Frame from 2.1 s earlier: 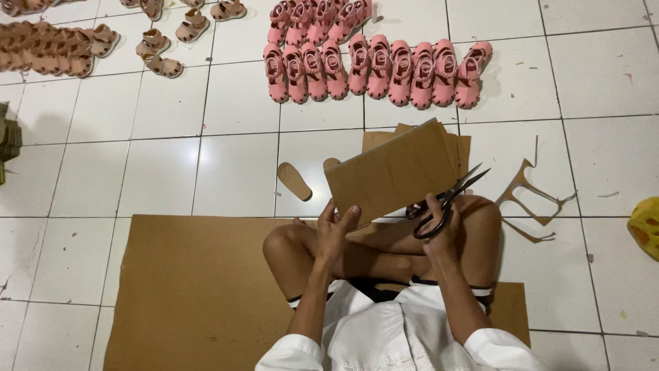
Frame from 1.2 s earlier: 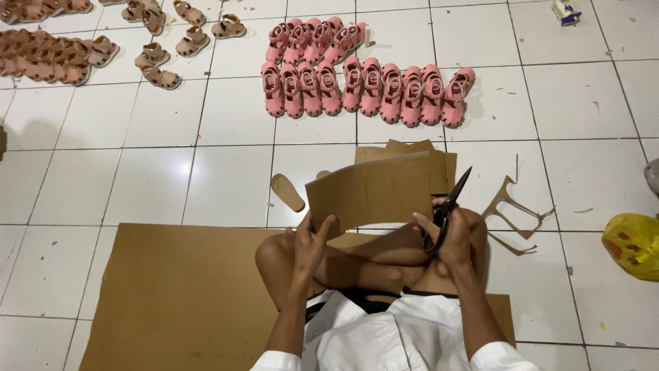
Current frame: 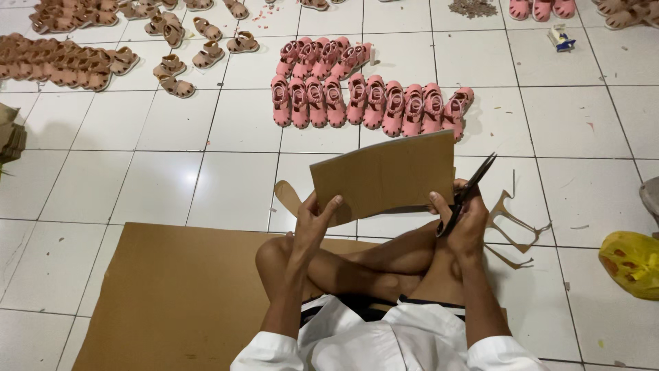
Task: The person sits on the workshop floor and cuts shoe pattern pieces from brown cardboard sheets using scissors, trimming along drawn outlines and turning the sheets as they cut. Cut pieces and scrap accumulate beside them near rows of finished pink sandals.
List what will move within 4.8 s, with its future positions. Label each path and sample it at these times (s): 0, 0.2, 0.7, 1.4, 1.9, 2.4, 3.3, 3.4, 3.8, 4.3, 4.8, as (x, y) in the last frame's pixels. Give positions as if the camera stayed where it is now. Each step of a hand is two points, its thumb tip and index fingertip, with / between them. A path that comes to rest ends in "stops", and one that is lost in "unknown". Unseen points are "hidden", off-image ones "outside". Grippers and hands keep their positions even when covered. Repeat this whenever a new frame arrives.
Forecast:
black scissors: (464, 194) (454, 203) (454, 210) (407, 237) (369, 237) (371, 235) (374, 237) (374, 238) (376, 239) (378, 240) (381, 241)
brown cardboard sheet with drawn outlines: (383, 176) (378, 181) (382, 182) (338, 161) (360, 159) (368, 162) (372, 175) (373, 175) (369, 179) (374, 184) (380, 185)
left hand: (341, 198)/(340, 191) (335, 194)/(333, 186) (341, 199)/(339, 196) (316, 178)/(312, 171) (324, 191)/(314, 174) (330, 196)/(320, 174) (336, 199)/(326, 179) (336, 200)/(327, 180) (338, 202)/(328, 183) (338, 200)/(335, 187) (343, 204)/(339, 187)
right hand: (435, 195)/(447, 187) (426, 203)/(440, 196) (428, 203)/(444, 198) (396, 242)/(403, 227) (358, 244)/(357, 226) (360, 240)/(361, 234) (362, 241)/(365, 240) (363, 241)/(366, 242) (364, 242)/(369, 241) (365, 242)/(365, 232) (366, 241)/(367, 233)

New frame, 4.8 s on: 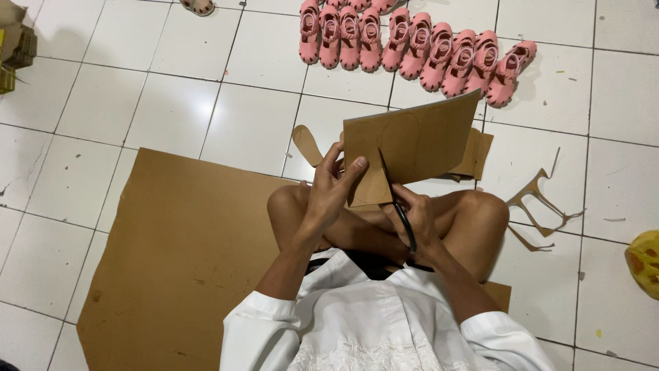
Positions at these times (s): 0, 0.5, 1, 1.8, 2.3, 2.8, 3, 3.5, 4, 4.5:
brown cardboard sheet with drawn outlines: (408, 144) (407, 145) (410, 154) (405, 154) (411, 157) (417, 158) (422, 159) (426, 163) (430, 173) (437, 182)
left hand: (364, 159)/(362, 141) (367, 158)/(363, 141) (362, 155)/(359, 146) (362, 151)/(360, 138) (370, 160)/(370, 151) (373, 166)/(374, 157) (375, 168)/(376, 157) (376, 172)/(378, 165) (377, 171)/(379, 168) (376, 170)/(373, 175)
right hand: (381, 200)/(383, 192) (384, 205)/(387, 197) (382, 207)/(381, 198) (391, 213)/(384, 196) (376, 205)/(382, 198) (381, 201)/(382, 195) (381, 201)/(381, 189) (384, 198)/(383, 189) (387, 200)/(390, 196) (388, 203)/(390, 196)

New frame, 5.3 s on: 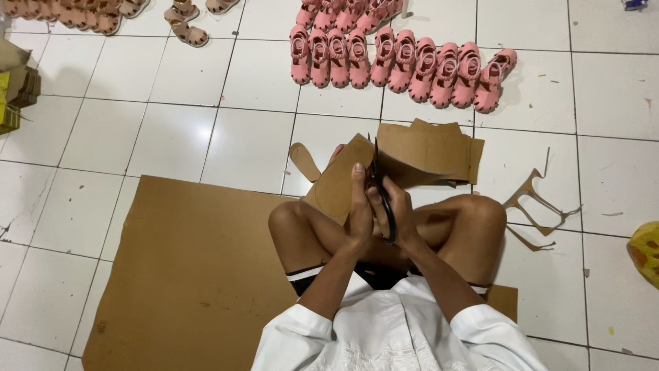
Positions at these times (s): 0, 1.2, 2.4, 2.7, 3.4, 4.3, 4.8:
black scissors: (378, 185) (384, 190) (387, 191) (390, 192) (392, 197) (388, 193) (389, 199)
brown cardboard insole piece: (338, 179) (335, 185) (335, 182) (339, 184) (338, 177) (337, 162) (335, 156)
left hand: (358, 165)/(346, 146) (360, 177)/(352, 155) (355, 178)/(363, 170) (358, 180)/(365, 174) (355, 178)/(358, 173) (352, 172)/(353, 171) (350, 170)/(353, 169)
right hand: (369, 188)/(372, 192) (370, 193)/(379, 200) (374, 195)/(381, 193) (375, 195)/(382, 196) (379, 201)/(381, 196) (376, 198)/(381, 200) (376, 204)/(378, 196)

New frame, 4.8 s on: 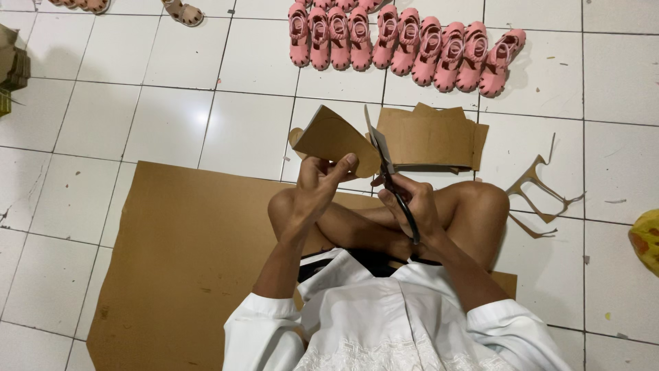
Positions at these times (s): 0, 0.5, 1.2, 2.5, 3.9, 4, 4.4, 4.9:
black scissors: (390, 185) (390, 190) (393, 191) (396, 195) stops
brown cardboard insole piece: (336, 142) (338, 139) (348, 145) (360, 161) (370, 173) (369, 174) (373, 184) (373, 190)
left hand: (351, 156)/(354, 155) (351, 156)/(350, 154) (359, 165)/(358, 162) (355, 151)/(350, 137) (364, 160)/(364, 146) (363, 156)/(364, 147) (364, 165)/(367, 154) (369, 167)/(372, 163)
right hand: (377, 191)/(379, 183) (377, 196)/(381, 192) (382, 198)/(388, 197) (387, 200)/(392, 198) (396, 195)/(388, 190) (394, 195)/(386, 187) stops

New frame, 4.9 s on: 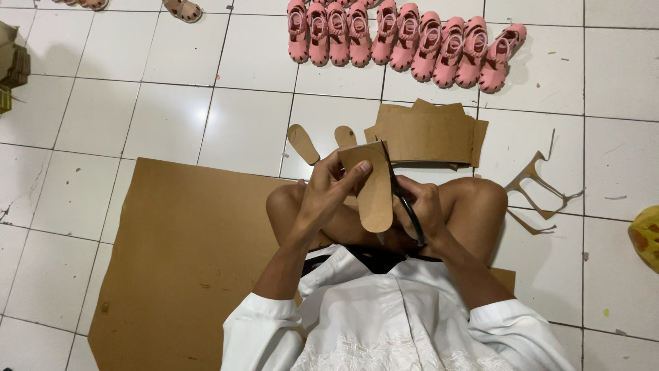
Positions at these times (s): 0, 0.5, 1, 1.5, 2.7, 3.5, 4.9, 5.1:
black scissors: (397, 193) (399, 190) (396, 190) (396, 190) (378, 175) (383, 175) (383, 183) (380, 181)
brown cardboard insole piece: (371, 185) (373, 192) (366, 188) (364, 194) (340, 163) (340, 167) (338, 162) (333, 158)
left hand: (367, 163)/(370, 159) (372, 171)/(374, 163) (367, 161)/(371, 162) (372, 170)/(375, 168) (355, 155)/(337, 134) (358, 163)/(344, 138) (356, 158)/(360, 158) (352, 155)/(356, 157)
right hand: (389, 194)/(387, 185) (390, 196)/(390, 189) (386, 196)/(387, 185) (385, 197)/(387, 194) (369, 180)/(374, 182) (371, 183)/(375, 182) (375, 188)/(370, 176) (373, 189)/(373, 186)

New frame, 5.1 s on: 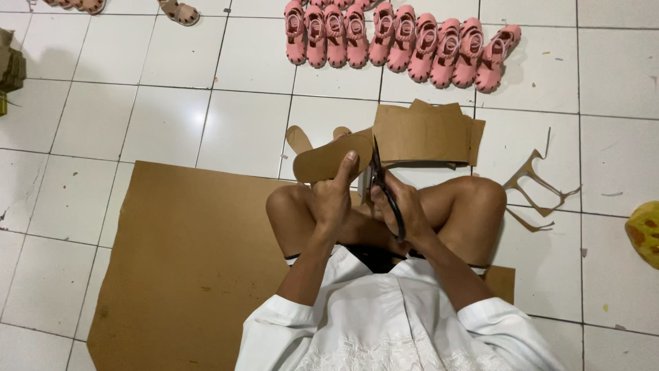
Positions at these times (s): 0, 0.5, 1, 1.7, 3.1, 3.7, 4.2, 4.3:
black scissors: (380, 180) (384, 175) (387, 179) (390, 182) (384, 189) (387, 191) stops
left hand: (351, 155)/(355, 157) (356, 162)/(349, 143) (354, 163)/(353, 145) (358, 170)/(357, 155) (357, 165)/(350, 159) stops
right hand: (373, 188)/(373, 185) (372, 180)/(375, 178) (375, 186)/(377, 181) (378, 190)/(380, 183) (370, 196)/(376, 196) (376, 199)/(374, 191) stops

